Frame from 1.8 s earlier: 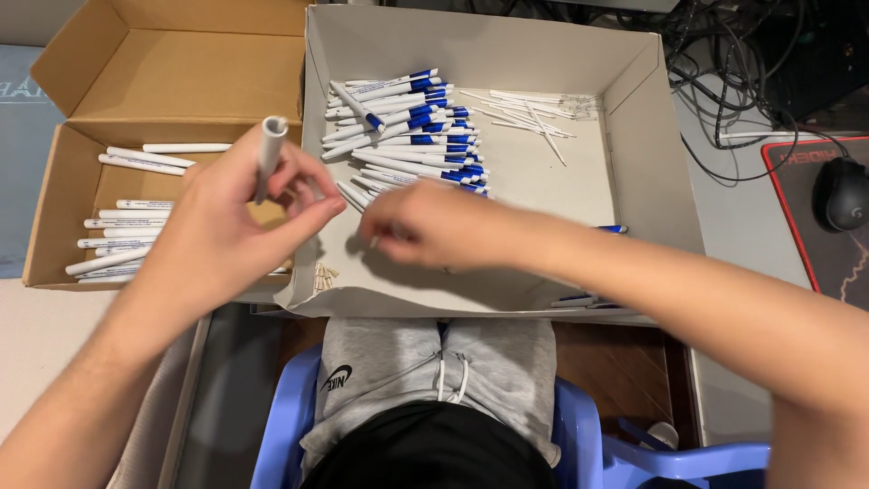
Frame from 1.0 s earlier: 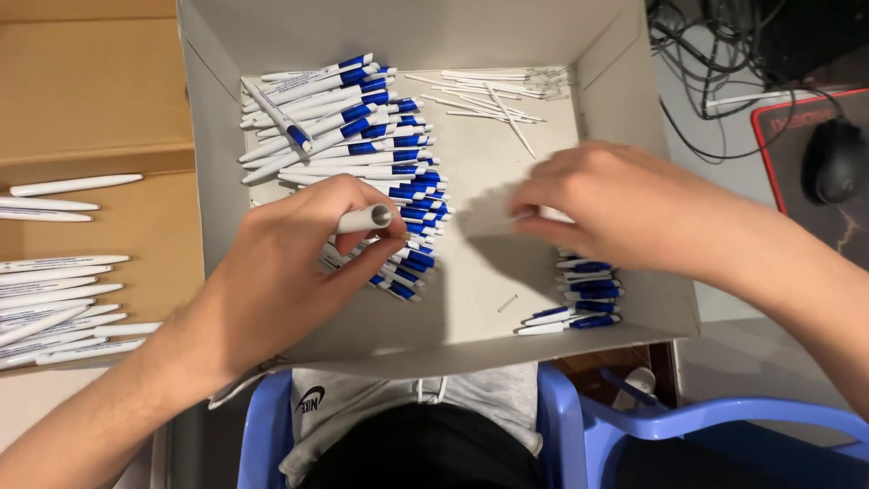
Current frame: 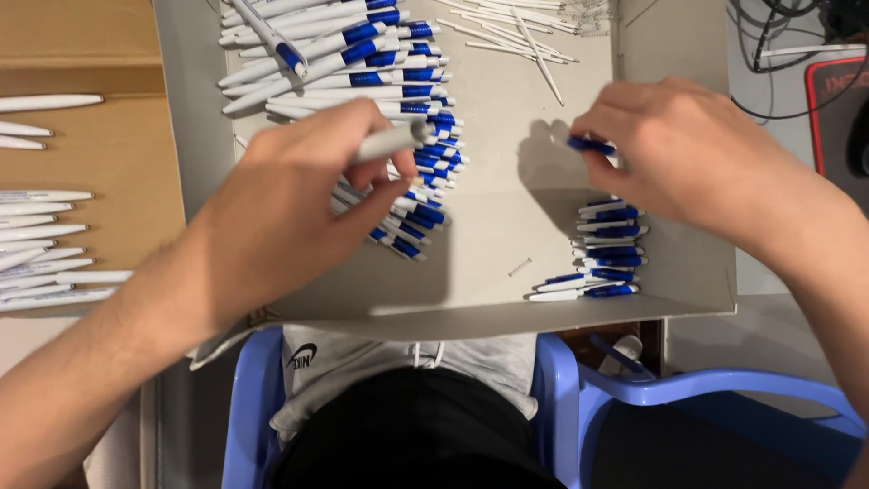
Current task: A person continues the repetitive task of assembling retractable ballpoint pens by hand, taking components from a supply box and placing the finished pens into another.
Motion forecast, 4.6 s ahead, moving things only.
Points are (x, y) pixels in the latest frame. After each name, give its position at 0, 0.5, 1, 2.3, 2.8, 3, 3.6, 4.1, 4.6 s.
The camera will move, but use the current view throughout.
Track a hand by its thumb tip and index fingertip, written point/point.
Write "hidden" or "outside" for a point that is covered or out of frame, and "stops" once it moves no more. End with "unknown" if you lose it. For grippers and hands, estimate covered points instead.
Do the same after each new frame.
white pen barrel: (383, 143) (393, 99) (403, 118) (427, 144) (408, 122) (413, 129) (408, 127) (405, 138) (406, 155)
blue pen cap with white clip: (589, 144) (529, 136) (493, 166) (486, 191) (489, 185) (488, 188) (473, 195) (481, 183) (497, 176)
left hand: (397, 182)/(393, 175) (414, 173)/(394, 165) (433, 172)/(390, 170) (432, 190)/(425, 191) (432, 173)/(427, 179) (442, 171)/(423, 184) (456, 183)/(444, 182) (441, 177)/(425, 189) (473, 197)/(412, 199)
right hand: (593, 157)/(581, 130) (530, 149)/(514, 128) (490, 182)/(473, 166) (480, 196)/(457, 185) (483, 193)/(460, 179) (482, 195)/(461, 179) (475, 208)/(458, 183) (484, 196)/(469, 174) (491, 183)/(474, 162)

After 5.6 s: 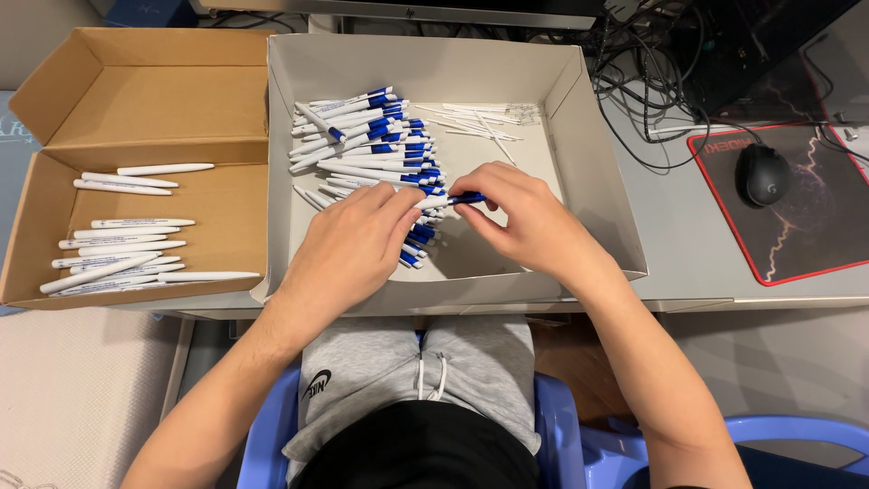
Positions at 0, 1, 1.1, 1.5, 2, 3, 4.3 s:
left hand: (415, 209)/(419, 204) (411, 211)/(417, 206) (411, 211)/(417, 206) (413, 213)/(418, 207) (417, 218)/(426, 210) (411, 214)/(423, 203) (435, 216)/(444, 201)

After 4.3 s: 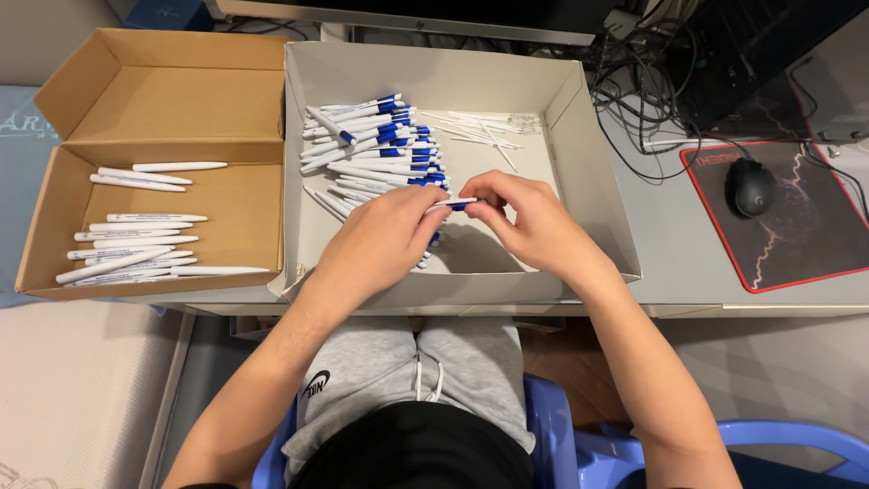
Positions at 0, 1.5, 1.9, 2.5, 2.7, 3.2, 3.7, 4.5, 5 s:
white pen barrel: (432, 208) (438, 213) (432, 212) (433, 211) (437, 213) (435, 213) (438, 209) (425, 192) (446, 180)
blue pen cap with white clip: (460, 204) (465, 209) (462, 206) (463, 205) (457, 210) (463, 208) (467, 204) (478, 193) (469, 189)
left hand: (441, 215)/(449, 201) (449, 218)/(456, 200) (451, 226)/(455, 197) (449, 222)/(456, 197) (447, 222)/(456, 200) (446, 220)/(456, 198) (444, 216)/(451, 202) (416, 202)/(432, 196) (415, 162)/(424, 175)
right hand: (471, 207)/(463, 199) (472, 196)/(482, 231) (470, 204)/(467, 210) (473, 207)/(463, 200) (469, 205)/(474, 223) (469, 208)/(471, 219) (470, 209)/(465, 207) (474, 193)/(464, 178) (460, 174)/(463, 200)

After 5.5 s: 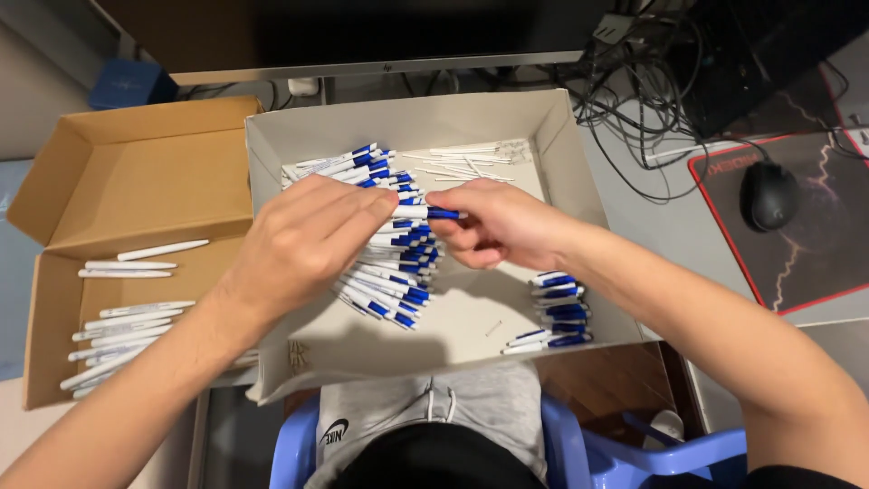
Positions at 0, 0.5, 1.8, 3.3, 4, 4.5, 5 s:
thin white ink refill: (474, 168) (487, 192) (361, 251) (408, 274) (418, 272) (491, 245) (492, 240)
small metal spring: (493, 327) (493, 327) hidden (450, 274) (440, 261) (487, 211) hidden
white pen barrel: (163, 249) (163, 249) (163, 249) (163, 249) (163, 249) (167, 262) (170, 274)
left hand: (381, 211)/(396, 211) (379, 244)/(359, 248) (343, 264)/(337, 269) (371, 290)/(373, 304) (400, 289)/(388, 297) (227, 234)/(221, 238) (207, 263)/(218, 260)
right hand: (429, 194)/(448, 236) (499, 209)/(512, 212) (504, 334)/(505, 330) (447, 287)/(447, 279) (446, 280)/(428, 274) (495, 229)/(485, 233) (499, 245)/(482, 245)

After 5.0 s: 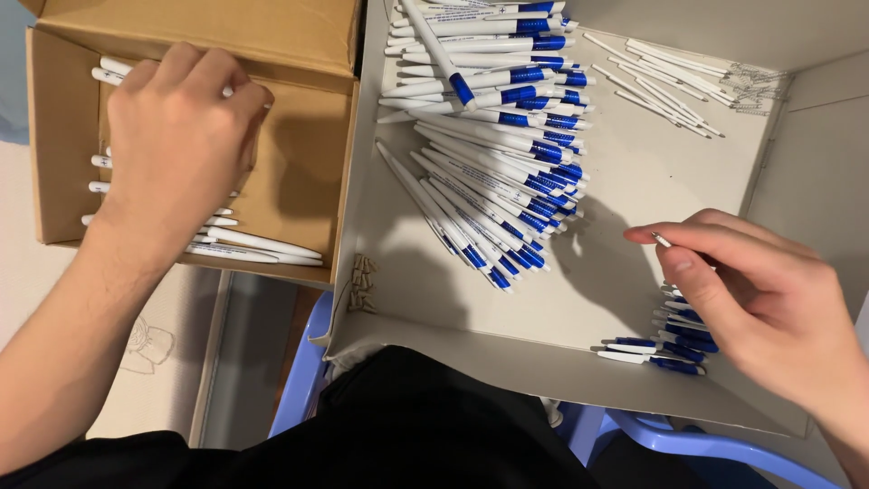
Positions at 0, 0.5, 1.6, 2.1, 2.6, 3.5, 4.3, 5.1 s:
thin white ink refill: (663, 242) (676, 247) (633, 276) (696, 305) hidden hidden hidden hidden
white pen barrel: (189, 105) (181, 130) (527, 262) (588, 294) (580, 270) (461, 174) (353, 197) (388, 228)
blue pen cap with white clip: hidden hidden hidden hidden hidden (701, 267) hidden (548, 267)
left hand: (230, 108)/(245, 109) (55, 164)/(106, 172) (424, 258)/(442, 237) (509, 290)/(547, 261) (518, 292)/(537, 269) (445, 228)/(462, 206) (425, 235)/(417, 239) (452, 256)/(434, 235)
right hand: (672, 255)/(639, 238) (684, 265)/(666, 242) (665, 288)/(638, 266) (697, 304)/(666, 245) (833, 331)/(766, 216) (688, 275)/(695, 259) (427, 273)/(402, 272) (490, 277)/(497, 264)

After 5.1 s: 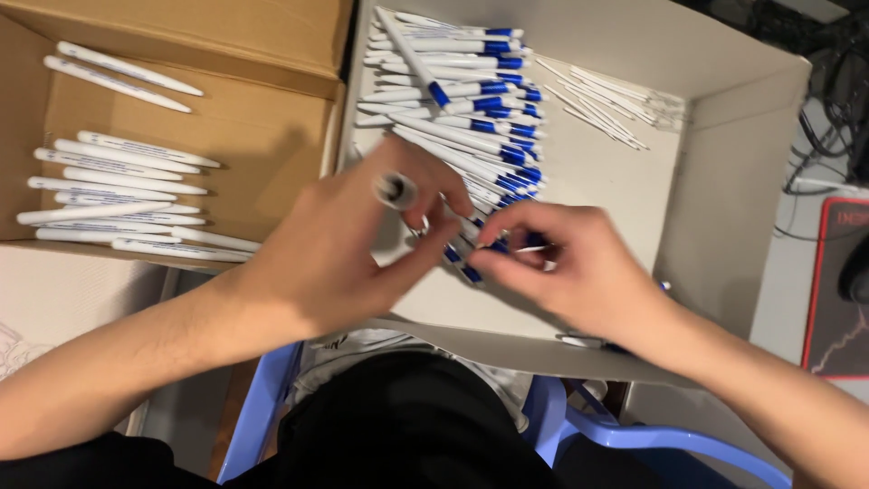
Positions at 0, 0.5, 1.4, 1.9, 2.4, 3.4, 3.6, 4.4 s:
white pen barrel: (399, 194) (507, 238) (574, 128) (573, 125) (557, 109) (575, 140) (569, 133) (560, 97)
blue pen cap with white clip: (523, 249) (593, 262) (603, 184) (591, 187) (592, 190) (585, 195) (588, 198) (603, 190)
left hand: (448, 229)/(435, 206) (547, 281)/(506, 272) (588, 161)/(539, 174) (584, 164)/(536, 179) (573, 164)/(534, 171) (566, 185)/(519, 191) (583, 189)/(523, 192) (610, 169)/(544, 159)
right hand: (472, 261)/(477, 249) (538, 260)/(520, 258) (577, 199)/(602, 186) (556, 208)/(593, 187) (559, 208)/(596, 189) (549, 209)/(579, 199) (551, 207)/(579, 195) (565, 199)/(593, 185)

